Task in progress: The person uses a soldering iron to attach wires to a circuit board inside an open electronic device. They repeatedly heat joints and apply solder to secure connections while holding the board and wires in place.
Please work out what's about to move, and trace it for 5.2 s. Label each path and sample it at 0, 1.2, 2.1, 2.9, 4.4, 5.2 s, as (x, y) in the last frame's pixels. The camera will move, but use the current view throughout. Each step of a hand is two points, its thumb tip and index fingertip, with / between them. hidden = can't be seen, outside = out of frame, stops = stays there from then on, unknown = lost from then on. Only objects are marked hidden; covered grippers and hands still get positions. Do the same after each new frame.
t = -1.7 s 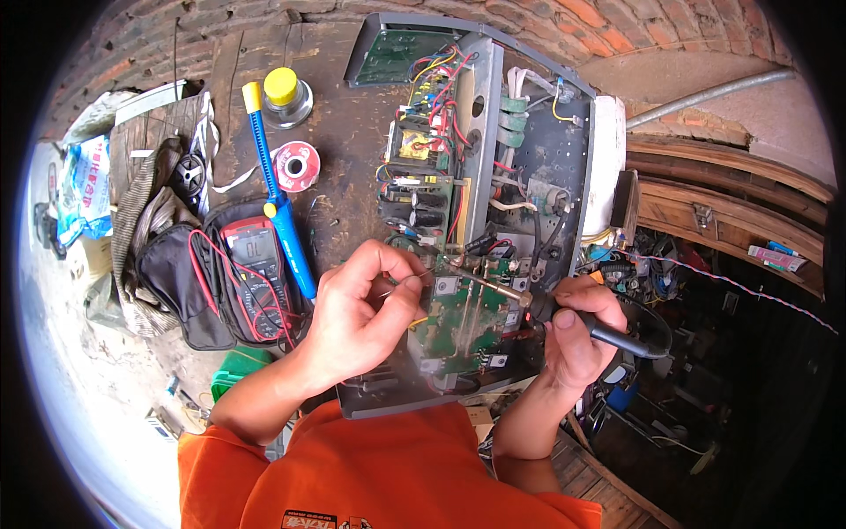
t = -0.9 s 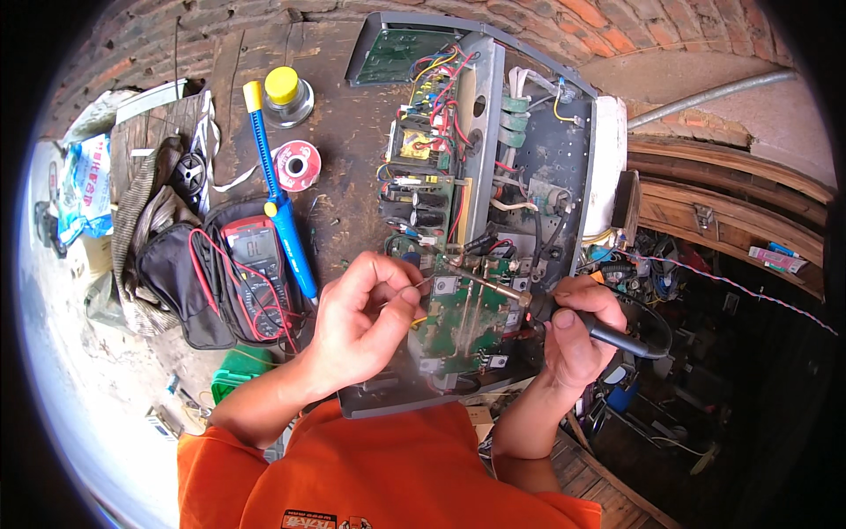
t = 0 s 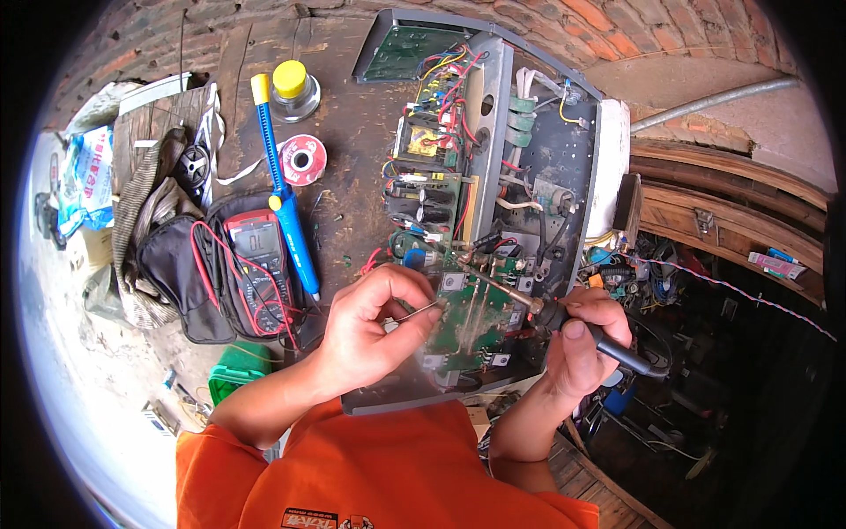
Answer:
black-handled soldering iron: (553, 315) (558, 313) (561, 304) (570, 308) (594, 316) (624, 386)
right hand: (565, 328)/(576, 310) (573, 326)/(583, 309) (575, 312)/(579, 296) (592, 315)/(590, 301) (616, 330)/(612, 313) (630, 391)/(630, 383)

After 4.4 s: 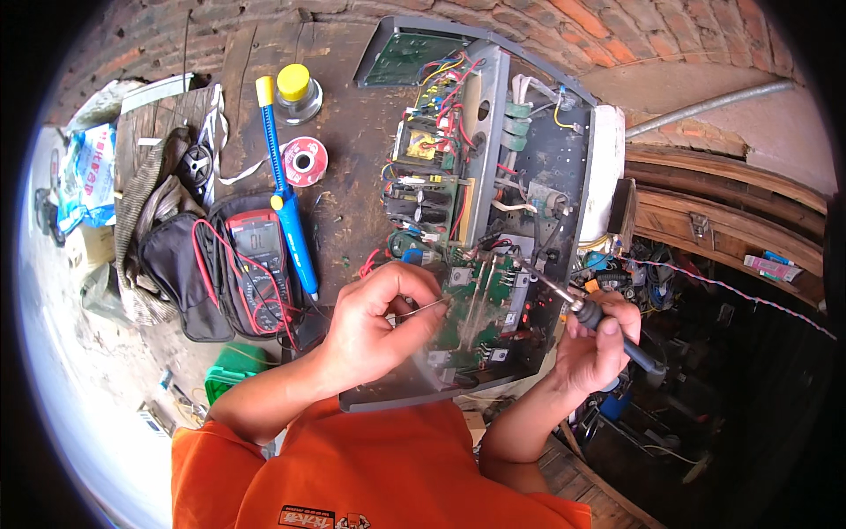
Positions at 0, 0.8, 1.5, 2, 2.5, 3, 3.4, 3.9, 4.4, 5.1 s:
black-handled soldering iron: (588, 313) (621, 389) (448, 433) (448, 432) (467, 423) (644, 306) (621, 183) (614, 178) (633, 206) (633, 206)
green circuit board with transistors: (473, 312) (473, 312) (473, 312) (473, 312) (473, 312) (473, 312) (473, 312) (473, 312) (473, 312) (494, 293)
left hand: (436, 313)/(428, 306) (304, 340)/(294, 337) (361, 445)/(356, 445) (395, 453)/(397, 456) (374, 446)/(376, 447) (345, 422)/(345, 423) (324, 395)/(326, 395) (336, 373)/(335, 373) (282, 411)/(282, 408) (489, 289)/(472, 263)
right hand: (610, 327)/(605, 311) (626, 391)/(626, 384) (455, 418)/(449, 409) (457, 416)/(451, 411) (477, 408)/(469, 399) (646, 307)/(638, 301) (620, 192)/(612, 176) (616, 194)/(601, 176) (621, 216)/(606, 217) (517, 269)/(511, 278)

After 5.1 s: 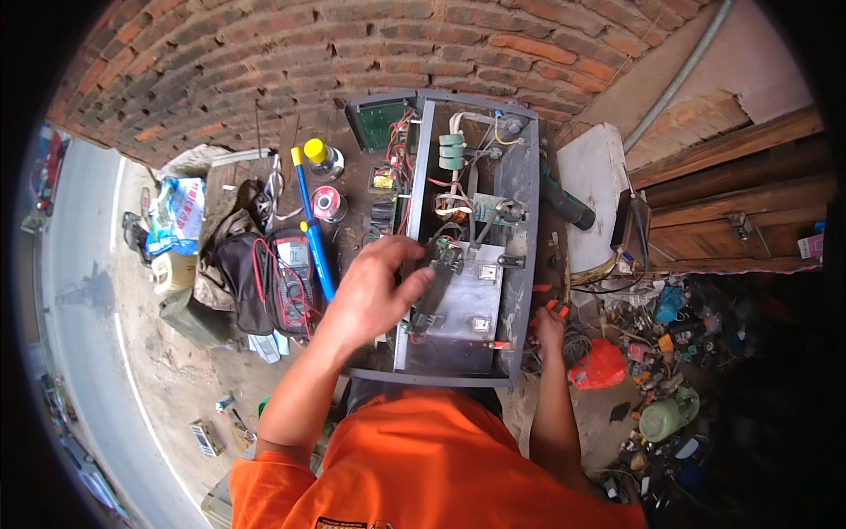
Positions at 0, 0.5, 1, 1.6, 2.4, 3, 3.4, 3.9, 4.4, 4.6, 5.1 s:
green circuit board with transistors: (434, 280) (443, 285) (452, 284) (453, 291) (443, 283) (446, 297) (454, 292) (477, 290) (461, 290) (445, 289) (441, 293)
orange-handled cutting pliers: (555, 308) (584, 340) (590, 321) (579, 309) (572, 292) (577, 292) (574, 282) (572, 280) (567, 278) (565, 251) (504, 218)
left hand: (427, 275)/(415, 255) (448, 297)/(436, 272) (450, 305)/(437, 274) (448, 303)/(436, 276) (431, 295)/(422, 270) (419, 353)/(403, 336) (429, 346)/(416, 334) (443, 342)/(434, 330) (430, 340)/(417, 323) (407, 340)/(398, 317) (403, 345)/(398, 318)
right hand: (539, 307)/(534, 317) (605, 346)/(589, 340) (615, 335)/(597, 325) (603, 322)/(593, 291) (598, 311)/(576, 271) (604, 307)/(581, 269) (603, 293)/(576, 258) (603, 290)/(573, 252) (596, 294)/(566, 254) (584, 267)/(557, 235) (522, 217)/(509, 224)

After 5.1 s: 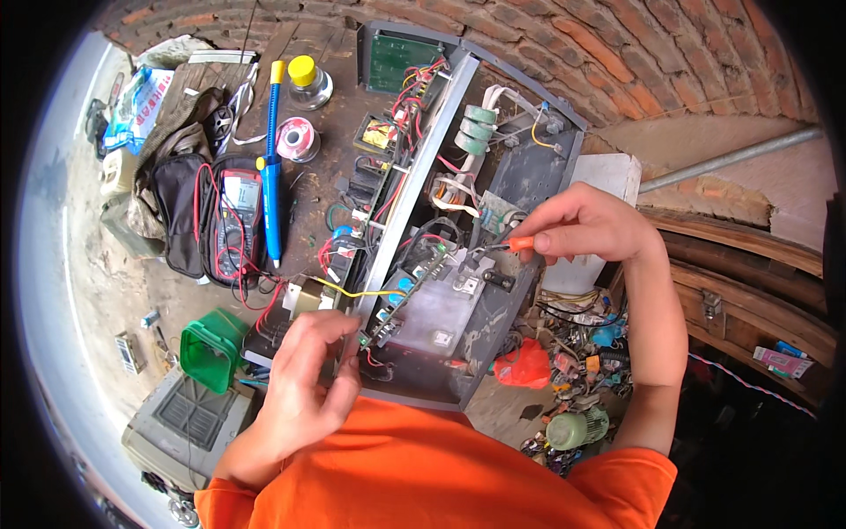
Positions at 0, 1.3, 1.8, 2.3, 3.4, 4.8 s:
green circuit board with transistors: (407, 291) (420, 268) (426, 252) (433, 251) (393, 294) (394, 263)
orange-handled cutting pliers: (520, 243) (491, 233) (490, 235) (492, 241) (583, 315) (490, 294)
left hand: (354, 358)/(356, 330) (435, 307)/(452, 278) (441, 280)/(440, 280) (443, 278)/(438, 290) (226, 400)/(229, 412) (355, 331)/(352, 305)
right hand: (539, 248)/(516, 244) (501, 232)/(514, 251) (499, 233)/(513, 251) (495, 234)/(515, 252) (609, 317)/(568, 300) (497, 287)/(514, 282)

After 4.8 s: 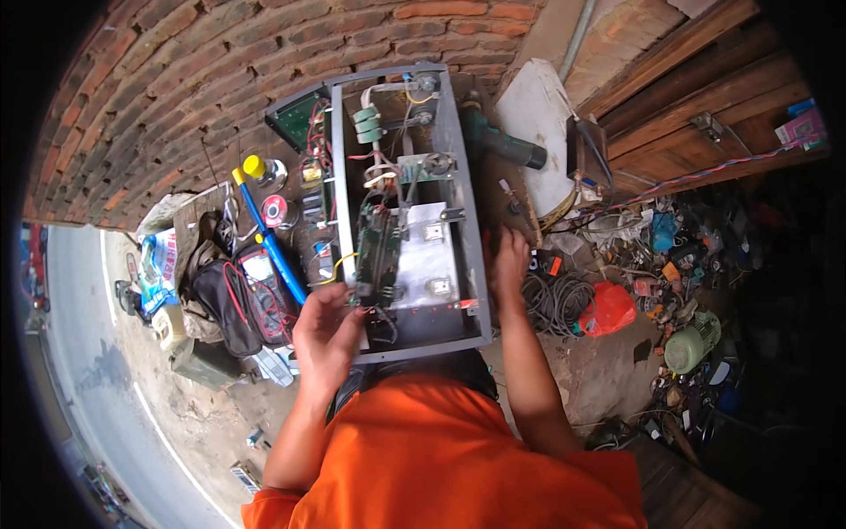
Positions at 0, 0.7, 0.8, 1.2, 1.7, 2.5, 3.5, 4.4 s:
black-handled soldering iron: (588, 140) (588, 140) (588, 140) (588, 140) (595, 151) (678, 217) (367, 323) (520, 281)
green circuit board with transistors: (377, 254) (383, 266) (381, 269) (332, 273) (341, 271) (374, 262) stops
left hand: (359, 312)/(349, 293) (347, 309)/(344, 293) (346, 323)/(345, 305) (302, 332)/(298, 313) (312, 321)/(309, 304) (330, 318)/(332, 306) (325, 320)/(328, 300) (330, 315)/(332, 297)
right hand: (495, 238)/(509, 225) (416, 280)/(414, 260) (417, 283)/(415, 263) (367, 295)/(366, 261) (613, 175)/(619, 171) (656, 264)/(672, 234) (354, 348)/(355, 341) (459, 397)/(514, 322)

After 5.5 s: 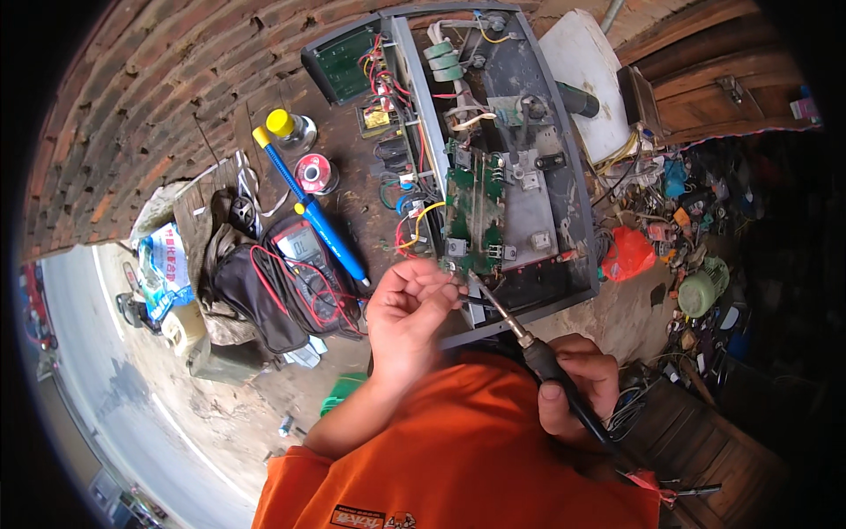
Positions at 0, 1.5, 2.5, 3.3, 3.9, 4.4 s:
black-handled soldering iron: (539, 357) (503, 351) (515, 340) stops
right hand: (536, 387)/(565, 358) (501, 382)/(525, 362) (521, 368)/(538, 346) stops

